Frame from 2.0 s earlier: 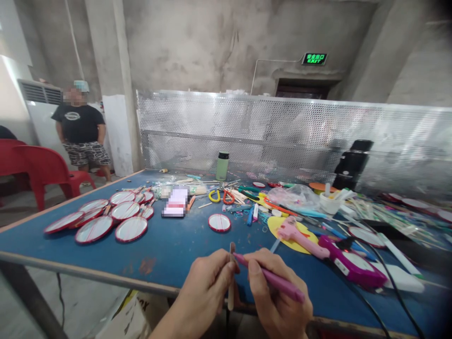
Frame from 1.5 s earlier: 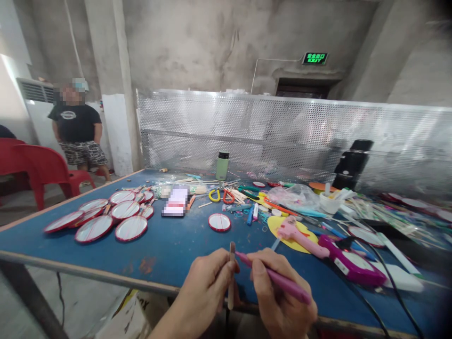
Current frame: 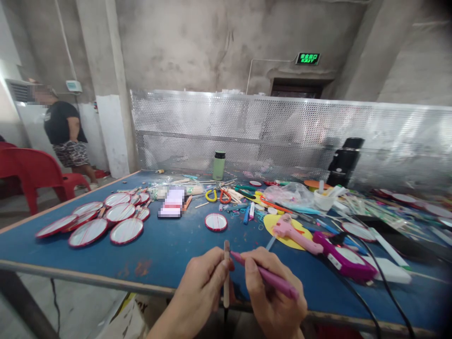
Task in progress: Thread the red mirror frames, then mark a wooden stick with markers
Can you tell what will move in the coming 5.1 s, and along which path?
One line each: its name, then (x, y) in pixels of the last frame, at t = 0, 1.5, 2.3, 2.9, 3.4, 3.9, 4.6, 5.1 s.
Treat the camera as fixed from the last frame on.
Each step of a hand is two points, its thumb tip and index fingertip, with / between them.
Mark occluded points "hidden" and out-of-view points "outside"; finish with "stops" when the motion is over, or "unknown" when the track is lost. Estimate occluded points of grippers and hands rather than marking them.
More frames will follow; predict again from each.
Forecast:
pink marker: (264, 274) (263, 273) (264, 276) (260, 276) (268, 276) (263, 275) (262, 273) (274, 267)
right hand: (249, 258)/(239, 265) (247, 259)/(238, 263) (249, 260)/(239, 263) (245, 261)/(235, 265) (252, 260)/(242, 263) (249, 260)/(239, 266) (250, 258)/(239, 261) (260, 258)/(251, 252)

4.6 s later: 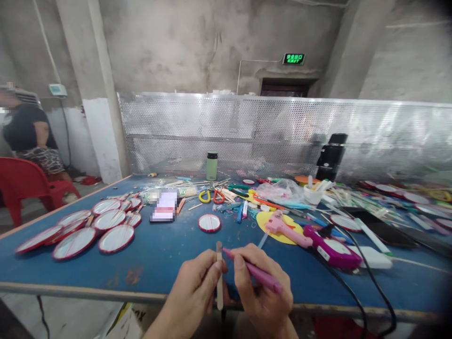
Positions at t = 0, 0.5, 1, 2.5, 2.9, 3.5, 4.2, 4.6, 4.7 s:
wooden craft stick: (220, 276) (219, 274) (221, 271) hidden (221, 270) (222, 266) (224, 262) (220, 260) (220, 263)
pink marker: (252, 270) (265, 263) (260, 266) hidden hidden hidden (256, 214) stops
white marker with pink ends: (245, 209) (245, 209) (245, 209) hidden hidden hidden (292, 215) (264, 230) (261, 232)
right hand: (240, 256)/(229, 260) (251, 256)/(241, 250) (247, 259)/(237, 249) (245, 216)/(243, 208) (243, 218)/(241, 210) (242, 205)/(245, 203) (290, 204)/(281, 207) (267, 220)/(253, 222) (264, 223)/(252, 223)

